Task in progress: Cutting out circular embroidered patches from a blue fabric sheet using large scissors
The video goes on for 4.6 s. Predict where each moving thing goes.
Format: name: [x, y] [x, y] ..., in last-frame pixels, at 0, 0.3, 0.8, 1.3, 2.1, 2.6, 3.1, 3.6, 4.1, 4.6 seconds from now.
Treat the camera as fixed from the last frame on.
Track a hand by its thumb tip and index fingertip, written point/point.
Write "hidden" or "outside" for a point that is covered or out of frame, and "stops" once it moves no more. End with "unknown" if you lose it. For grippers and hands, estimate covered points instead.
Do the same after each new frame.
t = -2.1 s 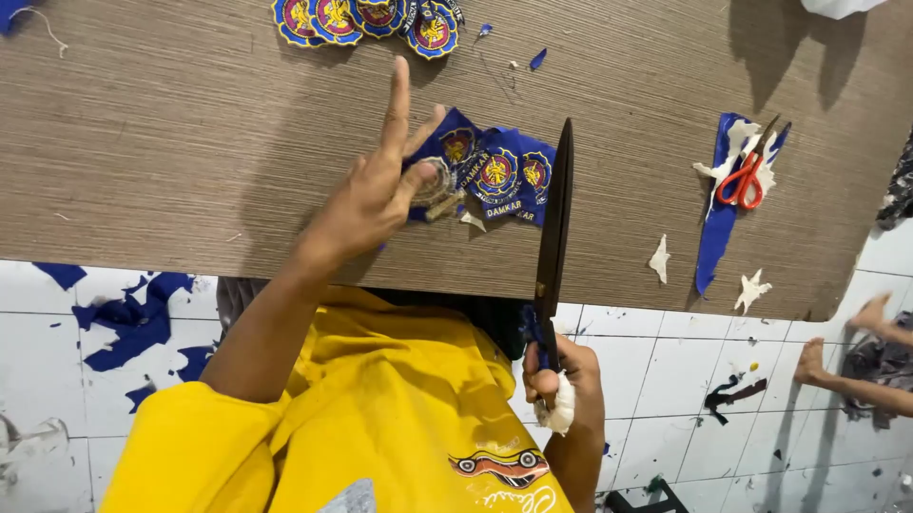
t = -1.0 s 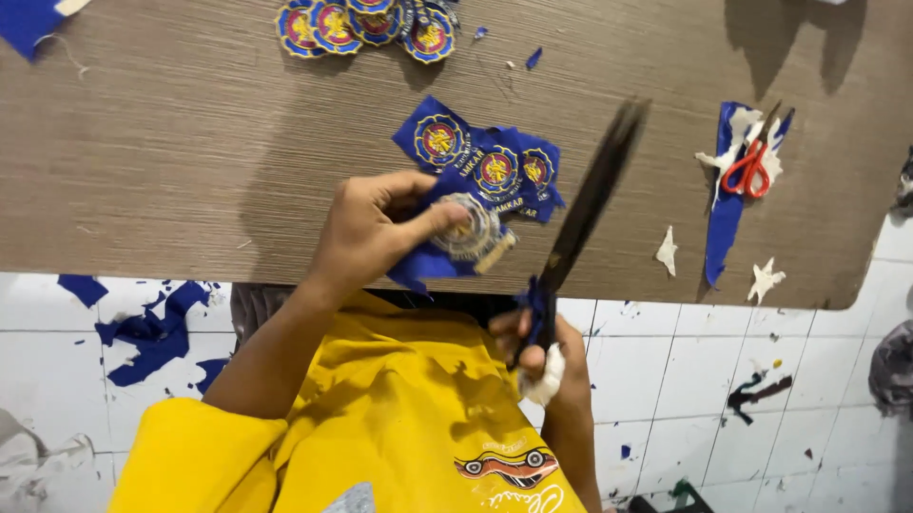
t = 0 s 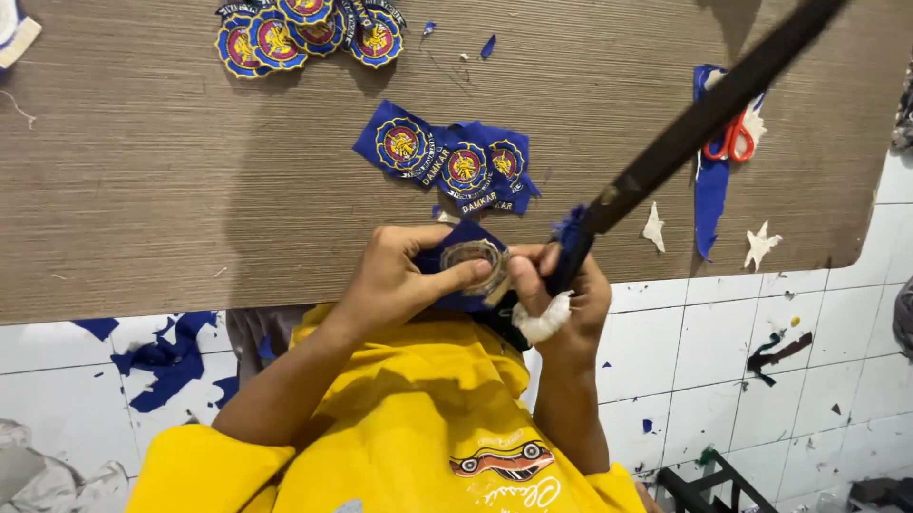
large black scissors: [649, 164] [713, 212] [600, 186] [669, 204] [590, 273] [595, 272] [634, 291] [633, 297] stops
blue fabric piece with white-backed patch: [468, 266] [464, 241] [478, 251] [461, 232] [450, 214] [453, 236] [444, 202] [450, 218] stops
left hand: [486, 268]/[479, 257] [476, 241]/[466, 232] [490, 255]/[493, 207] [469, 223]/[465, 203] [456, 199]/[463, 163] [454, 220]/[454, 153] [467, 234]/[440, 148] [478, 248]/[446, 180] [488, 246]/[486, 204] [489, 241]/[479, 197]
right hand: [509, 262]/[537, 274] [538, 253]/[574, 272] [508, 241]/[529, 271] [559, 286]/[560, 283] [579, 345]/[645, 353] [598, 318]/[644, 356] [613, 338]/[676, 371] [609, 342]/[680, 376] [600, 341]/[665, 372] [600, 338]/[667, 375]

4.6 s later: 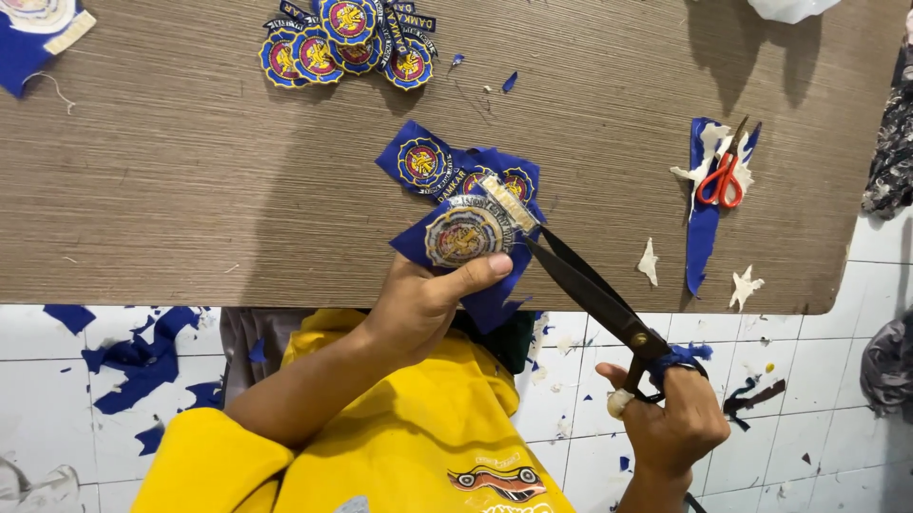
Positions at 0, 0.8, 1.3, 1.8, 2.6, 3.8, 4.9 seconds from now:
large black scissors: [622, 323] [633, 319] [619, 313] [646, 316] [605, 313] [593, 317] [592, 310]
left hand: [506, 260]/[497, 218] [495, 256]/[488, 213] [506, 273]/[503, 264] [503, 254]/[493, 219] [497, 261]/[495, 234] [487, 250]/[473, 231] [487, 254]/[482, 239]
right hand: [596, 363]/[659, 403] [603, 358]/[671, 400] [596, 358]/[658, 391] [603, 366]/[663, 389] [585, 361]/[647, 391] [577, 372]/[635, 392] [573, 380]/[631, 388]

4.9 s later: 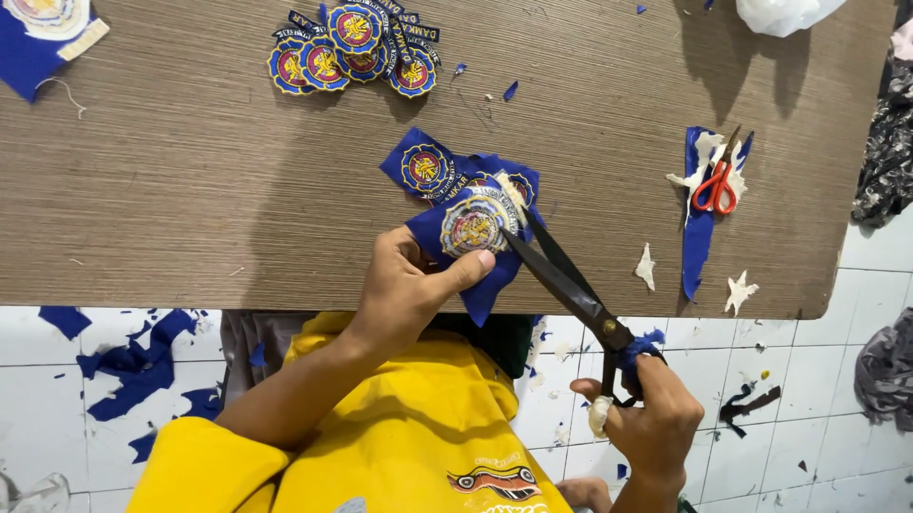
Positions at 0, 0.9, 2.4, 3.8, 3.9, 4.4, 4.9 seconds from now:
large black scissors: [592, 313] [736, 232] [590, 307] [627, 319] [616, 320] [588, 321] [586, 315]
blue fabric piece with white-backed patch: [475, 234] [501, 275] [471, 254] [474, 242] [474, 240] [467, 237] [470, 243]
left hand: [491, 257]/[486, 242] [498, 293]/[507, 280] [474, 268]/[463, 278] [483, 257]/[481, 244] [484, 254]/[481, 244] [486, 253]/[478, 237] [490, 253]/[483, 247]
right hand: [573, 383]/[630, 391] [596, 254]/[617, 282] [586, 345]/[620, 396] [582, 377]/[641, 401] [581, 378]/[638, 401] [567, 373]/[629, 406] [561, 365]/[618, 399]

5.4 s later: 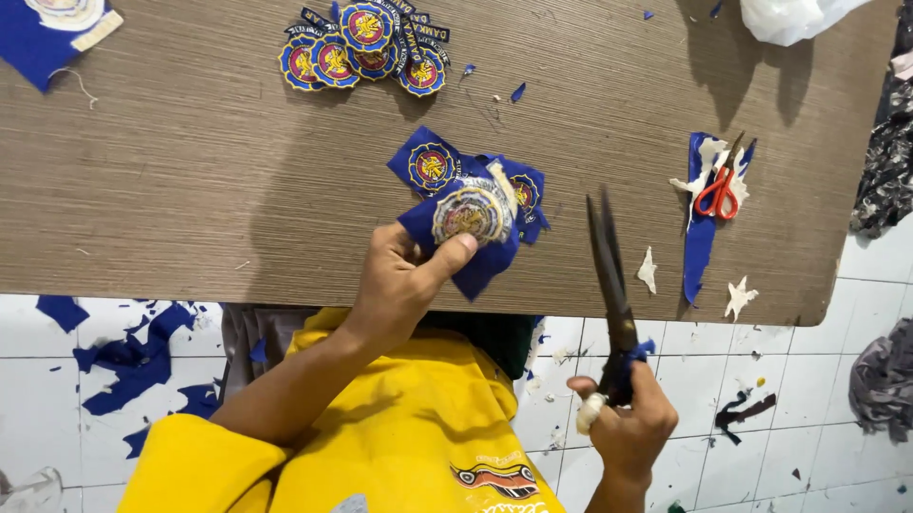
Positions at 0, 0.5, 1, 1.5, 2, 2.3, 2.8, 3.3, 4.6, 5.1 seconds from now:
large black scissors: [618, 316] [573, 333] [575, 326] [717, 249] [732, 280] [649, 249] [660, 244] [637, 251] [591, 312] [502, 324]
blue fabric piece with white-backed patch: [466, 224] [477, 223] [481, 229] [530, 314] [526, 323] [500, 321] [502, 310] [516, 302] [534, 212] [507, 187]
left hand: [472, 238]/[479, 231] [479, 240]/[477, 224] [485, 251]/[487, 228] [528, 334]/[533, 306] [522, 333]/[525, 313] [540, 341]/[538, 301] [524, 329]/[521, 311] [528, 315]/[526, 299] [507, 254]/[511, 237] [479, 211]/[485, 185]
right hand: [575, 375]/[610, 396] [550, 397]/[609, 411] [543, 382]/[605, 404] [525, 338]/[564, 315] [602, 300]/[626, 322] [514, 332]/[546, 335] [535, 313]/[557, 325] [555, 319]/[559, 328] [571, 413]/[534, 375] [509, 406]/[499, 405]

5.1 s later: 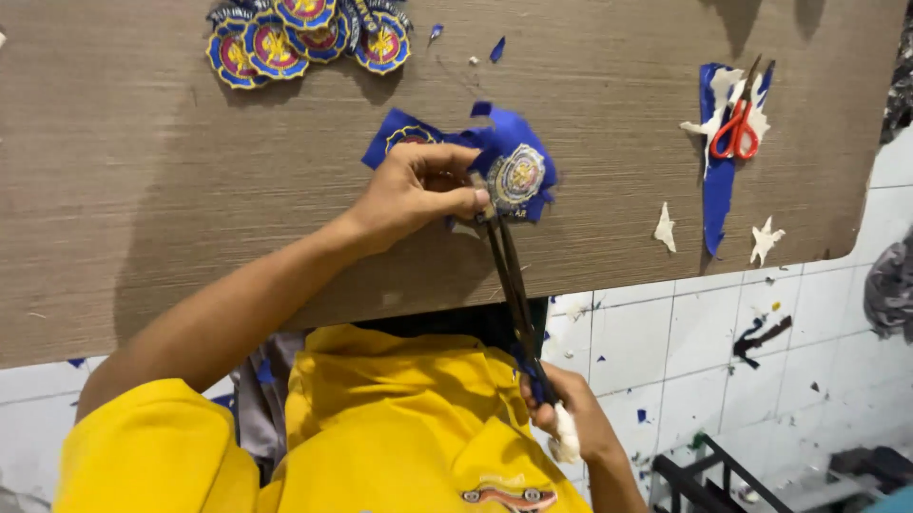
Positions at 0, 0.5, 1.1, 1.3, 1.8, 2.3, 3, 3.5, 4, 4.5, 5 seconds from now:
large black scissors: [521, 316] [512, 301] [512, 299] [513, 302] [511, 300] [513, 303] [509, 298] [504, 295] [520, 305] stops
blue fabric piece with white-backed patch: [514, 171] [502, 185] [504, 187] [503, 187] [504, 188] [504, 187] [501, 183] [497, 183] [514, 182] stops
left hand: [485, 201]/[488, 171] [486, 215]/[486, 137] [488, 214]/[479, 129] [488, 215]/[478, 129] [488, 213]/[481, 128] [488, 211]/[479, 127] [487, 211]/[479, 135] [486, 211]/[478, 132] [486, 200]/[489, 180] [492, 219]/[448, 201] [493, 214]/[483, 218]
right hand: [538, 407]/[526, 401] [526, 397]/[511, 391] [527, 395]/[512, 393] [504, 377]/[510, 391] [531, 394]/[512, 396] [510, 374]/[508, 392] [486, 382]/[504, 391] [503, 385]/[499, 387] [535, 406]/[501, 399] [510, 375]/[508, 398] [532, 403]/[512, 404]

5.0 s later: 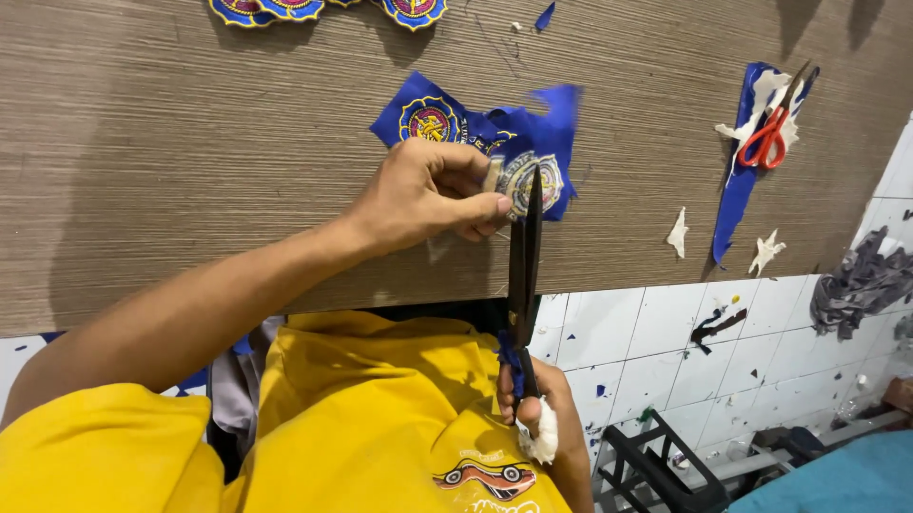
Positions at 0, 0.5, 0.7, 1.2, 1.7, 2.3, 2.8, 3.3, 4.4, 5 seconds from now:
large black scissors: [524, 299] [525, 300] [525, 300] [523, 301] [519, 302] [519, 300] [517, 298] [519, 294] [512, 289] [510, 280]
blue fabric piece with white-backed patch: [534, 175] [537, 190] [537, 191] [532, 199] [526, 199] [525, 197] [519, 194] [522, 182] [517, 166] [517, 162]
left hand: [511, 208]/[498, 211] [507, 212]/[493, 183] [507, 214]/[483, 185] [503, 218]/[475, 177] [504, 220]/[453, 173] [503, 218]/[454, 172] [504, 216]/[453, 171] [504, 206]/[459, 165] [503, 216]/[491, 198] [506, 220]/[491, 197]
right hand: [535, 411]/[507, 398] [554, 410]/[517, 394] [544, 406]/[516, 391] [553, 408]/[517, 389] [552, 413]/[515, 386] [552, 408]/[517, 388] [513, 387]/[515, 388] [524, 375]/[512, 385] [528, 410]/[478, 382] [521, 401]/[480, 368]

